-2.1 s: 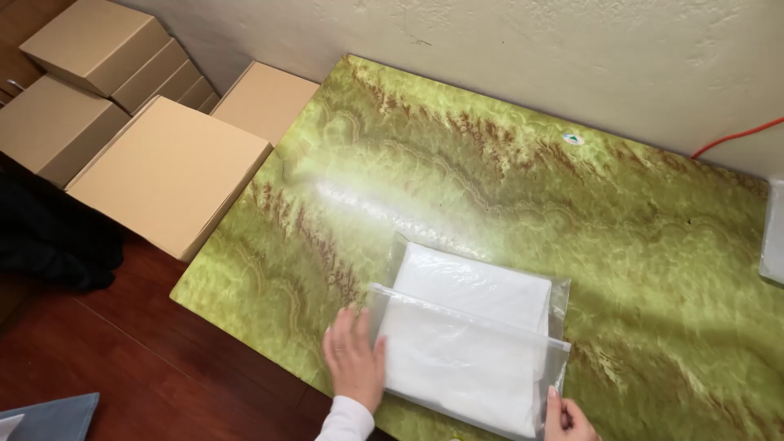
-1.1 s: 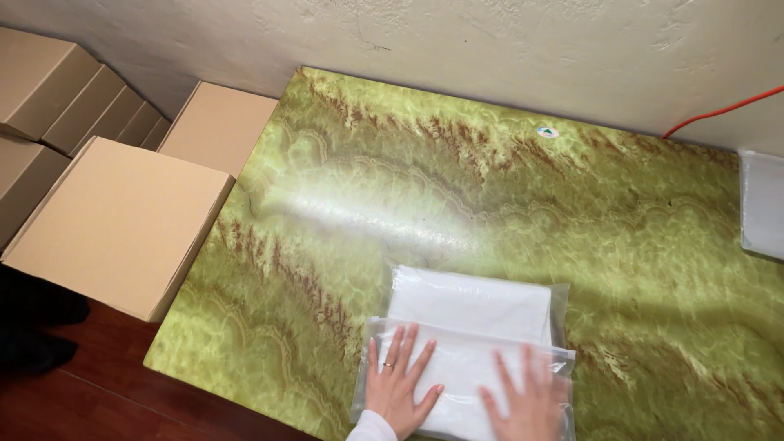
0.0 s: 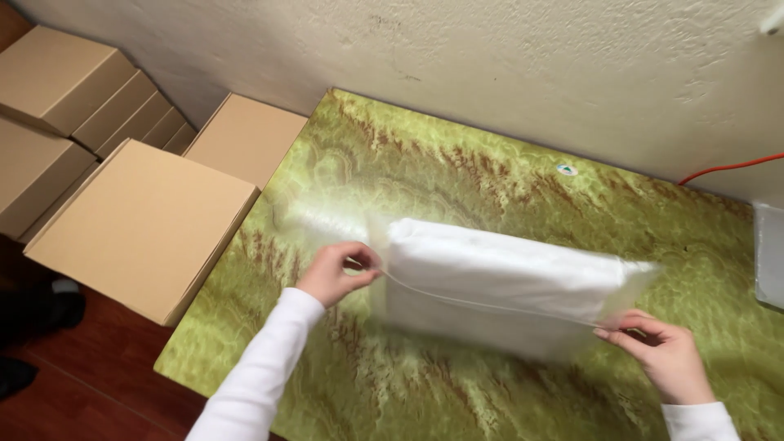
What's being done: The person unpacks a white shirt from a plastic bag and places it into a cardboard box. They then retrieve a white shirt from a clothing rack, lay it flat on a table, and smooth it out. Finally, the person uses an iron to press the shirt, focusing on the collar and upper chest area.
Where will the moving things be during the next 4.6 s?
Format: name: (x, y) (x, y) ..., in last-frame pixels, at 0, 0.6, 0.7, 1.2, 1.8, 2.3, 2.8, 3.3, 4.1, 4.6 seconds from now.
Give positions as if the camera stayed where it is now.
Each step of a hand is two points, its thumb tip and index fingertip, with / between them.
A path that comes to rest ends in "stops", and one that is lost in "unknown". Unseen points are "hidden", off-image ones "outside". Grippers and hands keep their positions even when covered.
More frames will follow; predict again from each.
folded white shirt in clear plastic bag: (502, 288) (433, 336) (436, 334) (361, 322) (336, 293) hidden hidden hidden hidden hidden
flat brown cardboard box: (247, 138) (247, 138) (247, 138) (247, 138) (247, 138) (247, 138) (247, 138) (247, 138) (259, 154) (237, 138)
left hand: (381, 277)/(381, 267) (336, 314)/(333, 303) (347, 315)/(342, 309) (269, 303)/(268, 304) (174, 380)/(167, 374) outside outside outside (125, 102)/(133, 103) (152, 118)/(161, 117)
right hand: (603, 339)/(604, 326) (525, 391)/(529, 386) (514, 391)/(521, 388) (457, 323)/(452, 324) (384, 257)/(391, 258) outside outside (43, 147)/(56, 151) (213, 147)/(228, 151) (203, 129)/(205, 134)

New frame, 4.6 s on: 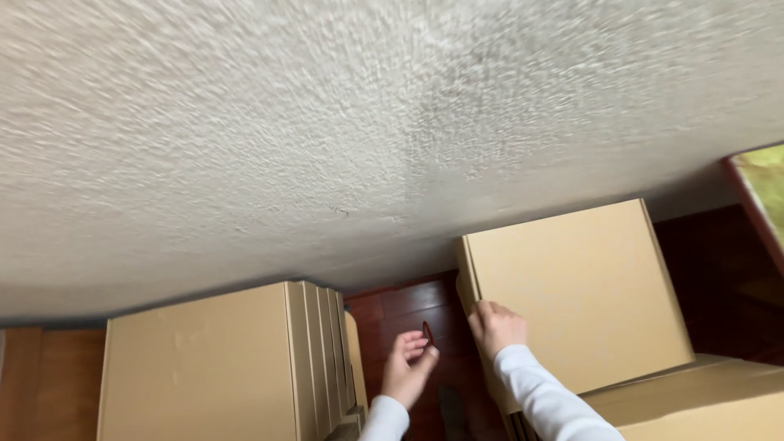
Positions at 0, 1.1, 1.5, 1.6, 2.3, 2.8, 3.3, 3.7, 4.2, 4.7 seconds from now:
flat brown cardboard box: (576, 300) outside hidden hidden outside outside outside outside outside outside
left hand: (432, 351)/(422, 337) outside unknown
right hand: (474, 312)/(482, 315) outside unknown

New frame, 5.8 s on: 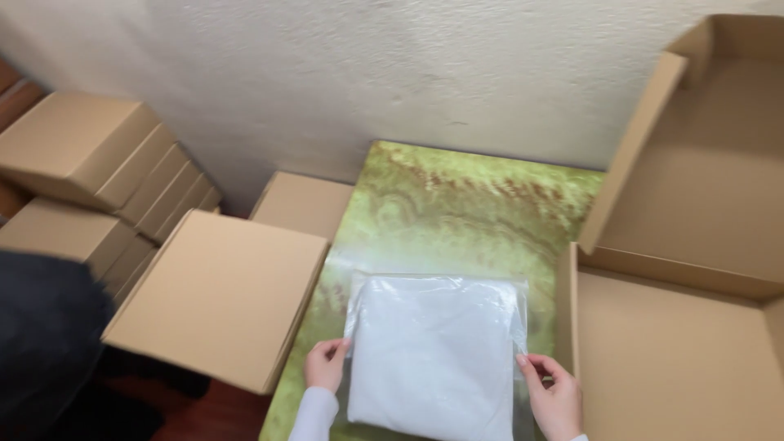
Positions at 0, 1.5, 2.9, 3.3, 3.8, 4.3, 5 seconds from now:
folded white shirt in clear plastic bag: (434, 355) (679, 375) hidden hidden hidden hidden hidden
flat brown cardboard box: (680, 306) (704, 319) (689, 385) (746, 387) outside outside outside
left hand: (348, 342)/(346, 344) (653, 240)/(606, 212) (544, 426)/(512, 407) (555, 418)/(550, 392) (671, 332)/(630, 284) (707, 239)/(668, 193) (616, 356)/(569, 297)
right hand: (524, 362)/(524, 364) outside outside outside outside outside outside

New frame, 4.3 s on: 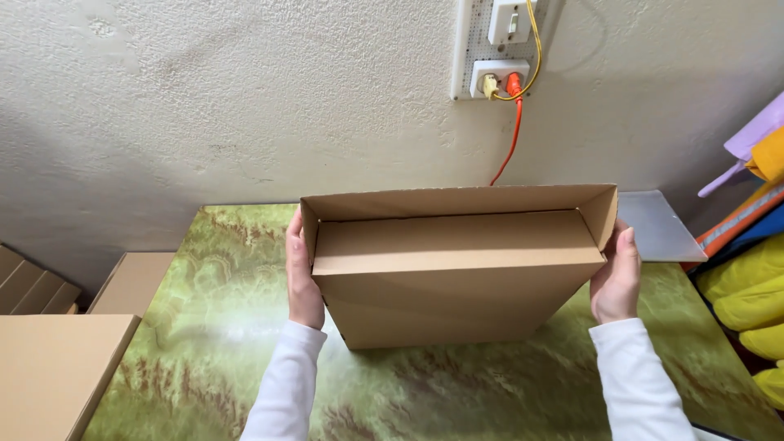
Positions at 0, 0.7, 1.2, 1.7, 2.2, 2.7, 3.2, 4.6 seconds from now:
flat brown cardboard box: (456, 267) (427, 314) (381, 315) (204, 347) (63, 431) (58, 362) (47, 364) (13, 362)
left hand: (294, 241)/(302, 210) (273, 352)/(270, 310) (283, 410)/(286, 406) outside outside outside outside outside
right hand: (631, 233)/(603, 209) (575, 312)/(569, 282) (480, 344)/(483, 343) (340, 348)/(347, 339) (213, 401)/(224, 392) (166, 398)/(181, 391) outside/(129, 431) outside

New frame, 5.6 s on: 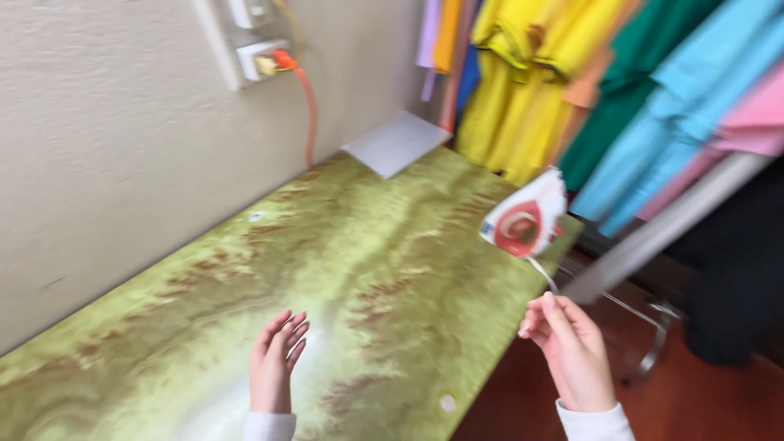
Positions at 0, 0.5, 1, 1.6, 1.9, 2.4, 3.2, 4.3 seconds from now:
left hand: (289, 327)/(290, 315) (244, 306)/(237, 300) (275, 389)/(260, 386) outside outside unknown
right hand: (548, 303)/(531, 310) (427, 200)/(418, 202) (374, 175)/(369, 188) outside outside unknown

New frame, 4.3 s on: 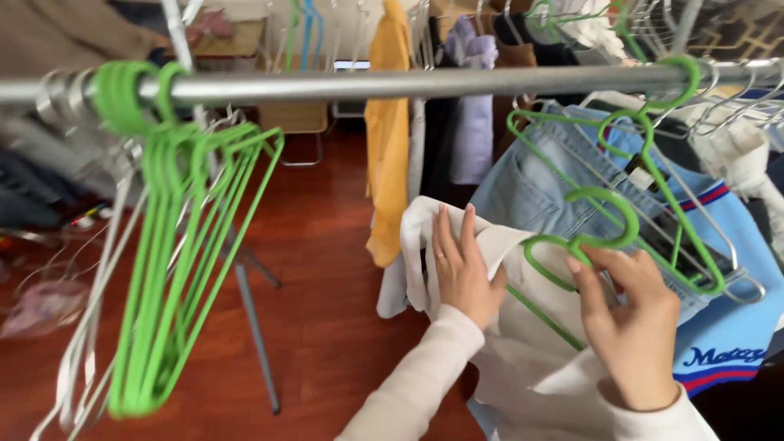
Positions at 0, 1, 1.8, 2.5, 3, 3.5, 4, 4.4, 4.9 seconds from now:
white collared button-up shirt: (521, 337) (399, 417) (268, 381) outside outside (492, 409) (532, 386) outside outside
green plastic hanger: (564, 276) (508, 334) (249, 234) (246, 242) stops
left hand: (494, 264)/(469, 210) (372, 393)/(371, 404) (209, 390)/(224, 377) outside/(196, 401) outside outside outside outside outside
right hand: (575, 264)/(579, 254) (529, 293)/(534, 290) (235, 152)/(248, 173) (356, 390)/(336, 370) (419, 402)/(415, 395) (532, 339)/(535, 347) (683, 342)/(665, 321) (617, 409)/(606, 408) (642, 367)/(632, 346)

